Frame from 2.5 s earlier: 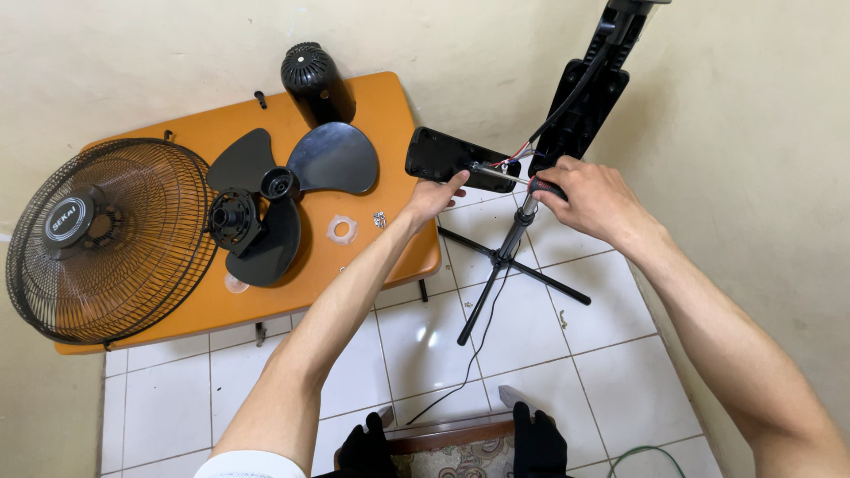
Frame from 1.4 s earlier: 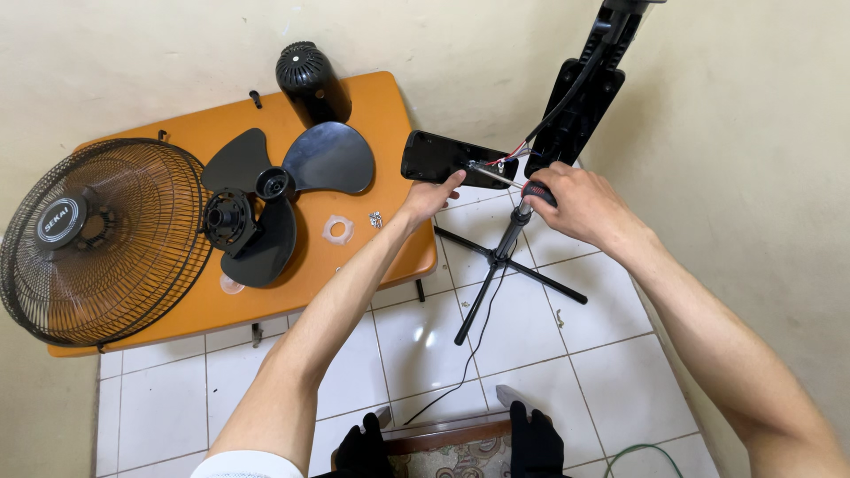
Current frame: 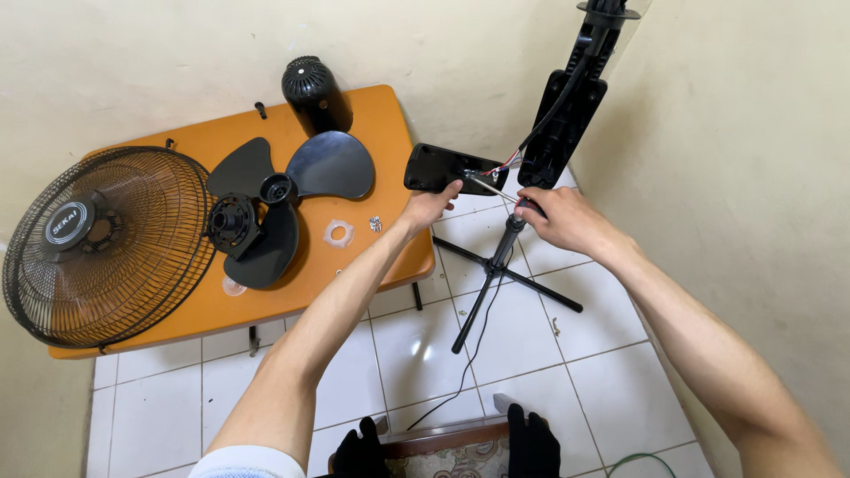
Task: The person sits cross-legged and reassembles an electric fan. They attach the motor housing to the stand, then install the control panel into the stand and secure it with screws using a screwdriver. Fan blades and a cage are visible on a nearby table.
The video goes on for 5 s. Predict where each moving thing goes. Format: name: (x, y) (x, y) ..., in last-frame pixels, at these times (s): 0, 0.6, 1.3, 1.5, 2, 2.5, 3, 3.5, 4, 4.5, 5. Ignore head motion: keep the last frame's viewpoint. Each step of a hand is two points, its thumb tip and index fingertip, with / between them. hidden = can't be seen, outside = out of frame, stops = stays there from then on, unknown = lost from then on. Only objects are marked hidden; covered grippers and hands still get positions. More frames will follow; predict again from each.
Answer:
red and black screwdriver: (517, 200) (517, 197) (519, 195) (518, 198) (520, 197) (518, 196) (518, 197) (513, 200) (512, 191) (516, 180) (529, 195)
left hand: (461, 183)/(455, 196) (460, 182)/(457, 191) (460, 182)/(457, 190) (459, 182)/(456, 190) (460, 184)/(456, 191) (458, 183)/(456, 193) (458, 182)/(456, 195) (458, 181)/(462, 192) (457, 175)/(462, 180) (467, 178)/(472, 185) (465, 179)/(467, 185)
right hand: (518, 211)/(521, 197) (523, 216)/(528, 198) (525, 211)/(527, 190) (522, 210)/(525, 194) (523, 214)/(526, 190) (523, 212)/(523, 191) (520, 214)/(523, 193) (516, 214)/(518, 198) (512, 206)/(509, 184) (523, 196)/(522, 169) (537, 208)/(533, 192)

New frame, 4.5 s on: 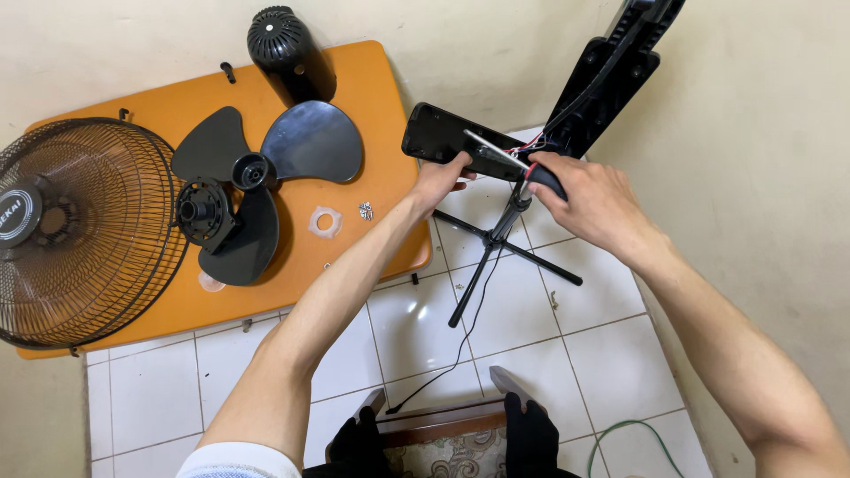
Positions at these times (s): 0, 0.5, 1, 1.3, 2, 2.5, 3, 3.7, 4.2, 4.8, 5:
black fan control panel: (465, 142) (463, 146) (464, 145) (466, 146) (469, 152) (469, 155) (468, 153) (467, 151) (469, 158) (473, 164) (473, 156)
red and black screwdriver: (527, 169) (540, 185) (538, 186) (537, 184) (536, 191) (539, 187) (540, 187) (539, 184) (542, 189) (529, 190) (542, 185)
left hand: (468, 156)/(473, 163) (466, 157)/(467, 163) (466, 156)/(469, 165) (467, 158)/(469, 165) (466, 160)/(471, 168) (468, 162)/(471, 167) (467, 161)/(469, 166) (466, 161)/(468, 167) (468, 167)/(467, 174) (482, 177)/(484, 185) (474, 166)/(477, 172)
right hand: (534, 188)/(534, 156) (549, 201)/(545, 181) (546, 203)/(542, 181) (544, 201)/(540, 180) (545, 204)/(540, 185) (548, 202)/(546, 181) (550, 202)/(546, 184) (547, 198)/(544, 180) (550, 201)/(546, 185) (533, 204)/(529, 184) (541, 199)/(539, 171)

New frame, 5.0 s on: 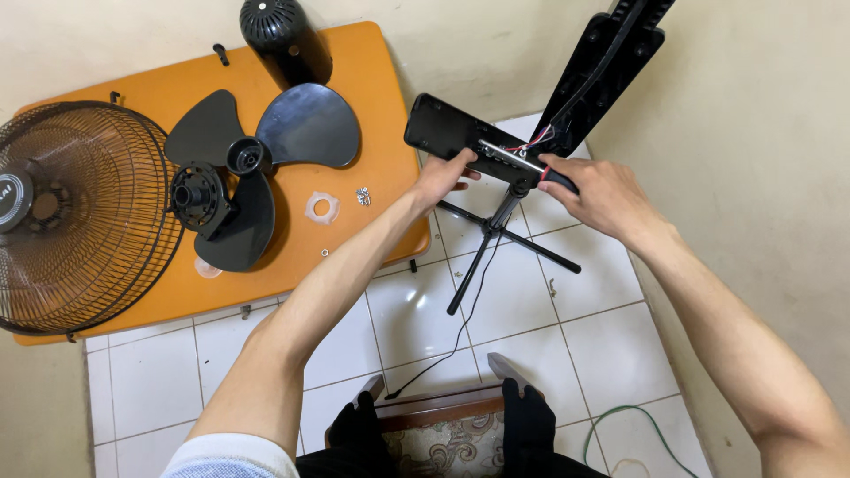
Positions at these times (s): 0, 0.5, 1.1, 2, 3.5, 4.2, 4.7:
left hand: (473, 152)/(476, 158) (470, 148)/(469, 152) stops
right hand: (541, 186)/(539, 157) (551, 190)/(553, 162) (547, 191)/(549, 167) (559, 181)/(562, 164) (553, 195)/(564, 180) (549, 199)/(562, 175) (550, 201)/(561, 170)

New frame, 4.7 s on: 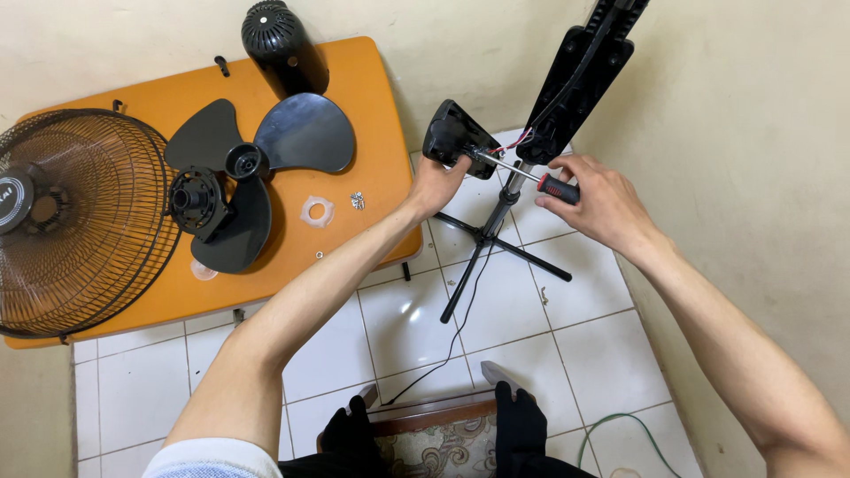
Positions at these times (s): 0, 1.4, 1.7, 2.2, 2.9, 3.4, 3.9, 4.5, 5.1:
left hand: (466, 158)/(463, 151) (463, 162)/(462, 169) (464, 159)/(464, 161) (464, 157)/(458, 148) (465, 155)/(461, 142) (466, 157)/(463, 158) (467, 152)/(465, 157) (466, 145)/(465, 149) (465, 154)/(458, 145)
right hand: (543, 200)/(553, 171) (538, 198)/(543, 189) (545, 197)/(550, 183) (541, 196)/(540, 184) (535, 189)/(539, 182) (528, 208)/(537, 190) (528, 196)/(533, 186) (530, 185)/(539, 167) (537, 196)/(545, 191)

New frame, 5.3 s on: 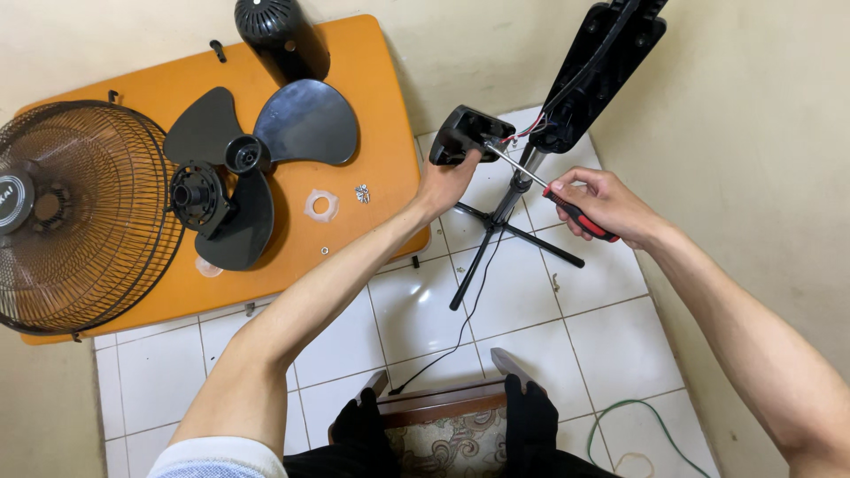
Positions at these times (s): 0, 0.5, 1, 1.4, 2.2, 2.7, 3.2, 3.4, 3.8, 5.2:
black fan control panel: (470, 134) (471, 134) (476, 136) (473, 138) (475, 151) (480, 153) (477, 152) stops
red and black screwdriver: (549, 193) (550, 195) (552, 201) (550, 193) (549, 212) (555, 215) (553, 204) (546, 209) (553, 201) (554, 197)
left hand: (475, 151)/(471, 146) (476, 155)/(474, 159) (478, 155)/(472, 150) (478, 158)/(474, 157) stops
right hand: (552, 181)/(550, 197) (553, 197)/(546, 204) (557, 195)/(548, 208) (549, 209)/(562, 196) (545, 210)/(539, 215) (553, 210)/(550, 217) (547, 214)/(556, 209) (547, 213)/(543, 213) (548, 217)/(566, 204) (547, 210)/(562, 202)

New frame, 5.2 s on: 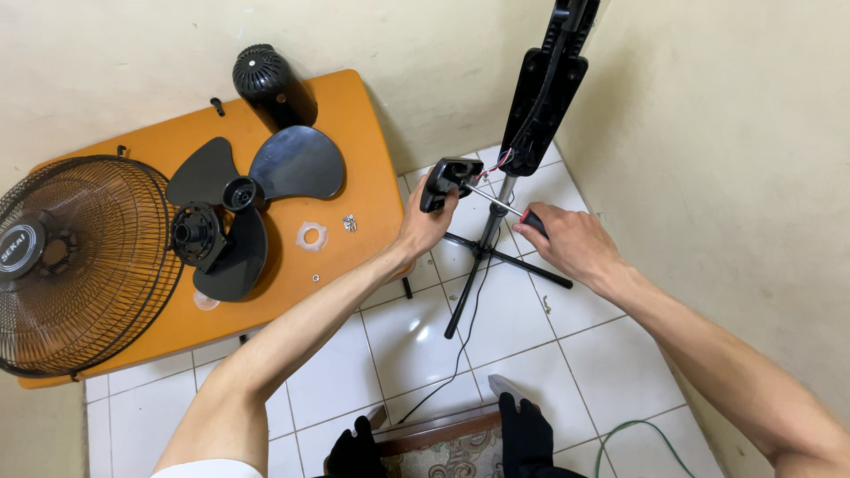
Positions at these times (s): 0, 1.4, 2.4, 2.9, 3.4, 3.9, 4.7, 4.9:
black fan control panel: (449, 179) (470, 181) (483, 182) stops
red and black screwdriver: (522, 215) (535, 201) (450, 172) (381, 209) stops
left hand: (454, 191)/(450, 179) (460, 186)/(461, 186) (365, 194)/(362, 176) (348, 234)/(345, 222) (354, 232)/(354, 223) (354, 229)/(355, 225) (364, 236)/(363, 225) (366, 237)/(363, 224)
right hand: (517, 227)/(531, 219) (515, 214)/(518, 202) (425, 180)/(428, 180) (370, 223)/(380, 226) (368, 226)/(374, 229) (371, 223)/(375, 226) stops

